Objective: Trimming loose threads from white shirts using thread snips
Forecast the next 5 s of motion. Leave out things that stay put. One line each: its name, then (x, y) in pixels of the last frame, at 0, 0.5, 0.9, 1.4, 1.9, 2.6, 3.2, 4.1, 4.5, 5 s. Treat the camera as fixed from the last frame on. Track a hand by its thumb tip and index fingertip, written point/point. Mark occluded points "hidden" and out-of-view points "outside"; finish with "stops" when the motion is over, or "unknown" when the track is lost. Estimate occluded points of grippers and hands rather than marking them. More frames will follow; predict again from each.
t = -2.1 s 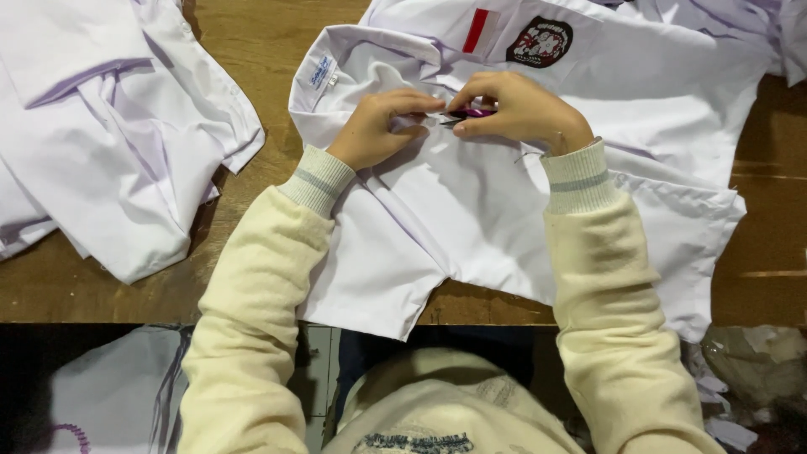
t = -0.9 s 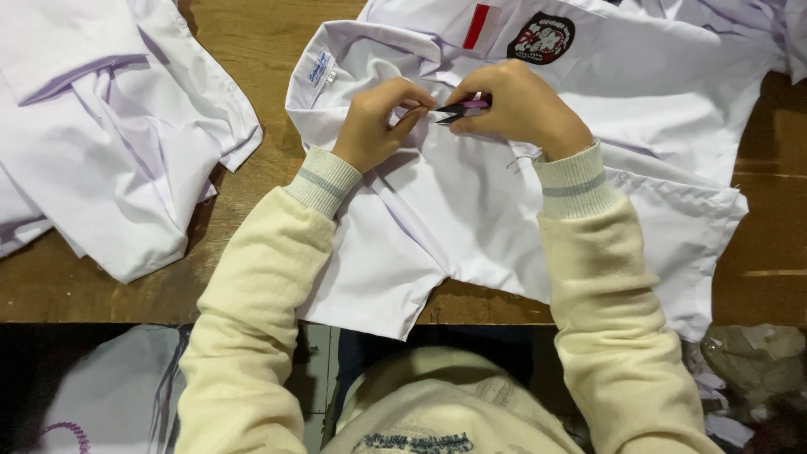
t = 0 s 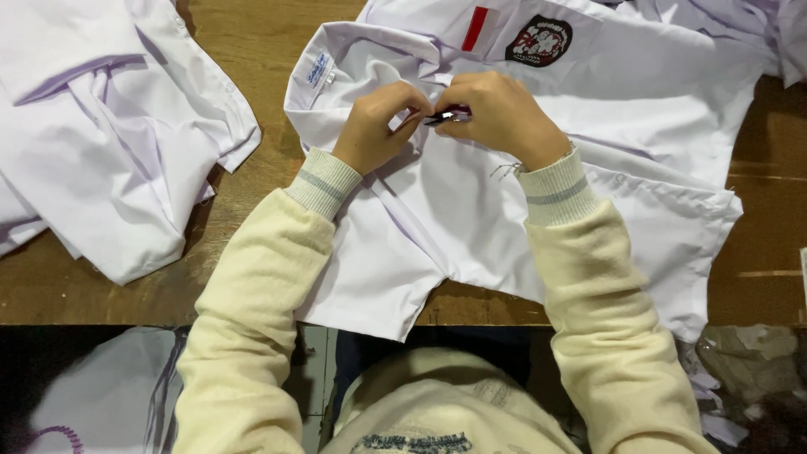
purple and black thread snips: (450, 115) (451, 115) (453, 114) (502, 78) (551, 62) (561, 57) (522, 134) stops
left hand: (420, 110)/(427, 112) (422, 109)/(424, 113) (419, 112)/(424, 113) outside outside (361, 22)/(380, 17) (475, 154)/(479, 129) (408, 53)/(404, 53) outside (472, 121)/(483, 109)
right hand: (442, 131)/(437, 114) (442, 126)/(440, 114) (443, 125)/(443, 116) (483, 99)/(483, 78) (524, 79)/(536, 49) (539, 62)/(539, 65) (500, 156)/(506, 131) (508, 138)/(513, 136) (505, 139)/(511, 133) (511, 135)/(511, 129)

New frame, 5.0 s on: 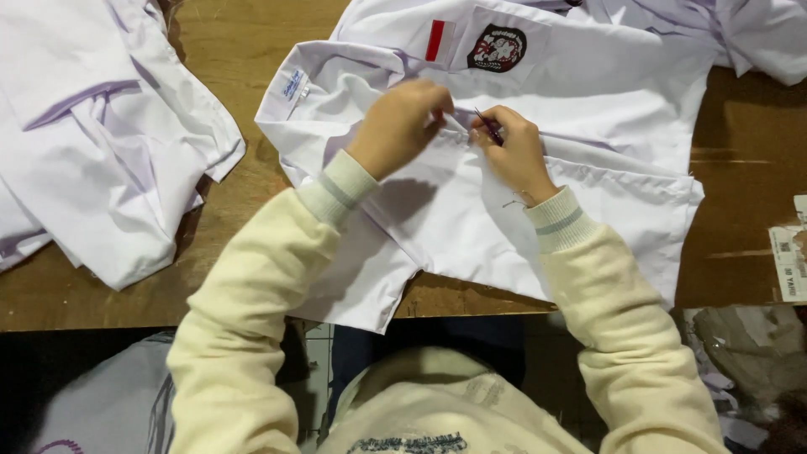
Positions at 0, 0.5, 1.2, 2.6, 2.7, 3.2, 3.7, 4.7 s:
purple and black thread snips: (489, 127) (490, 127) (496, 123) (489, 133) (491, 128) (501, 120) (493, 137) (481, 143)
left hand: (437, 120)/(444, 107) (460, 148)/(459, 146) (457, 126)/(453, 126) (458, 149)/(458, 145) (460, 151)/(461, 149) (457, 133)/(470, 126) (455, 130)/(470, 122) (452, 133)/(470, 130)
right hand: (476, 132)/(474, 126) (472, 133)/(475, 124) (479, 131)/(478, 120) (477, 142)/(477, 126) (477, 141)/(477, 125) (488, 125)/(490, 112) (482, 148)/(485, 123) (472, 146)/(477, 134)

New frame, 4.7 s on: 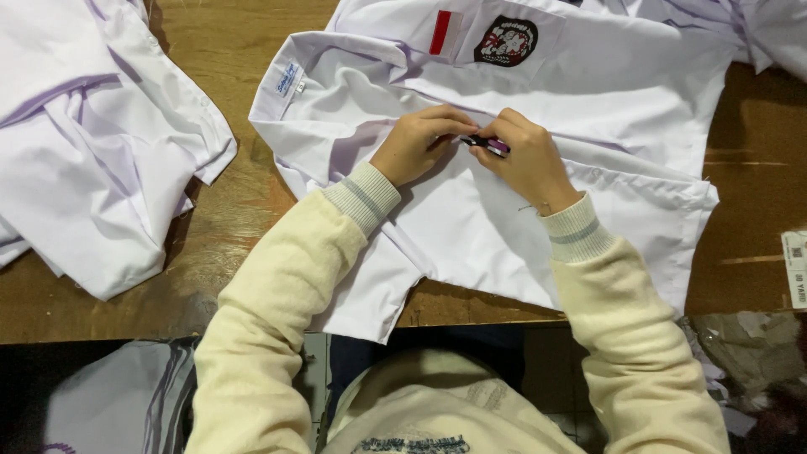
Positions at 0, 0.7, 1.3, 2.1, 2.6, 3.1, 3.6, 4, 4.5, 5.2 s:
purple and black thread snips: (487, 144) (489, 143) (491, 144) (520, 124) (549, 105) (572, 126) (566, 137) (538, 135) (538, 133) (560, 120)
left hand: (457, 134)/(476, 131) (458, 136)/(476, 133) (459, 137)/(476, 134) outside outside (368, 102)/(374, 92) (338, 112)/(333, 105) (355, 141)/(358, 91) (498, 153)/(499, 130) (501, 146)/(498, 139)
right hand: (477, 147)/(482, 134) (476, 143)/(482, 136) (478, 142)/(483, 138) (501, 126)/(513, 119) (531, 102)/(547, 96) (541, 134)/(548, 128) (547, 144)/(553, 136) (522, 142)/(526, 139) (525, 135)/(523, 134) (549, 117)/(542, 118)

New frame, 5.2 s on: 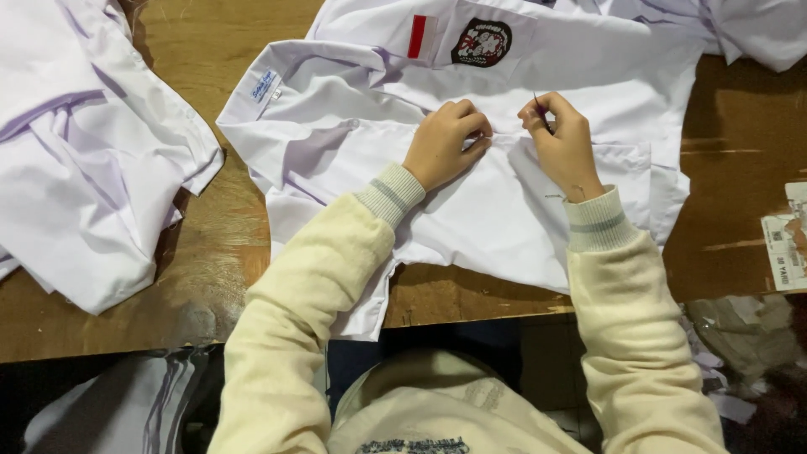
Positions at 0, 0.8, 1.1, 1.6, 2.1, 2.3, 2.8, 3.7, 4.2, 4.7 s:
purple and black thread snips: (542, 115) (536, 121) (527, 124) (511, 136) (501, 140) (501, 141) (501, 141) (499, 142) (549, 110) (575, 107)
left hand: (487, 142)/(483, 136) (483, 123)/(481, 119) (478, 120)/(480, 103) (474, 115)/(476, 107) (480, 116)/(481, 111) (484, 119)/(484, 108) (484, 123)/(485, 111) (483, 124)/(486, 113) (412, 36)/(406, 34) outside
right hand: (532, 112)/(525, 113) (520, 128)/(527, 94) (515, 132)/(518, 111) (498, 143)/(500, 123) (489, 145)/(490, 129) (493, 146)/(493, 131) (492, 146)/(492, 131) (492, 145)/(492, 133) (536, 112)/(541, 99) (563, 102)/(572, 90)

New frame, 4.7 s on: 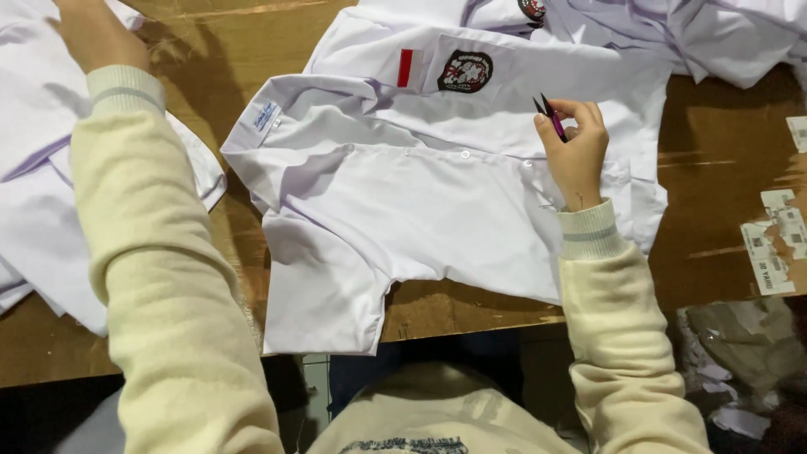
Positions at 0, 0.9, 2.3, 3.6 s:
purple and black thread snips: (552, 120) (531, 127) (468, 136) (463, 139)
left hand: (113, 6)/outside (436, 146)/(438, 129) (440, 124)/(431, 129) (441, 122)/(431, 128)
right hand: (541, 116)/(548, 104) (516, 123)/(526, 110) (457, 142)/(460, 131) (451, 140)/(456, 136)

